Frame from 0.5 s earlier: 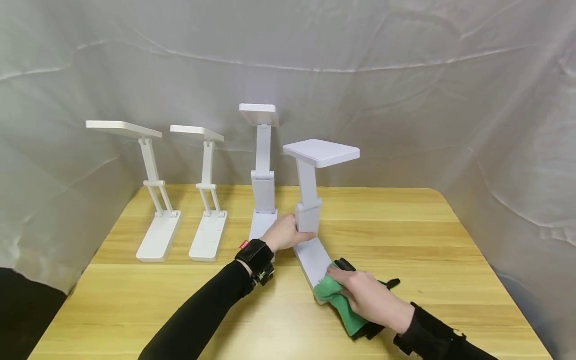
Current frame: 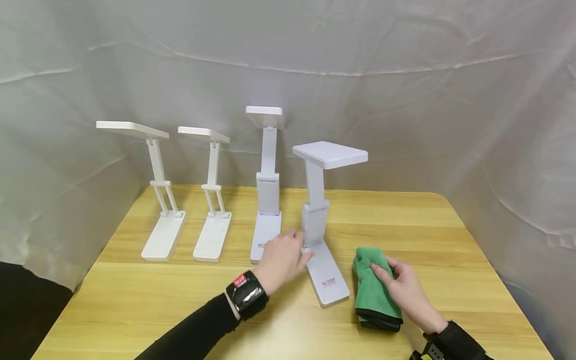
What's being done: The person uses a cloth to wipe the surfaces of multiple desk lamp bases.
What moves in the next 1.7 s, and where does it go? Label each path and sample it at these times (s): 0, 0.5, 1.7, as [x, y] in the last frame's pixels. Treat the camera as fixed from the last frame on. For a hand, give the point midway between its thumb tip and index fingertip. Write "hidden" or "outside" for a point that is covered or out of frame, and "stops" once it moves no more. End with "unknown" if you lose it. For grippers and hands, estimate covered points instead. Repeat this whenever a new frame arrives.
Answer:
left hand: [313, 248] [339, 285] unknown

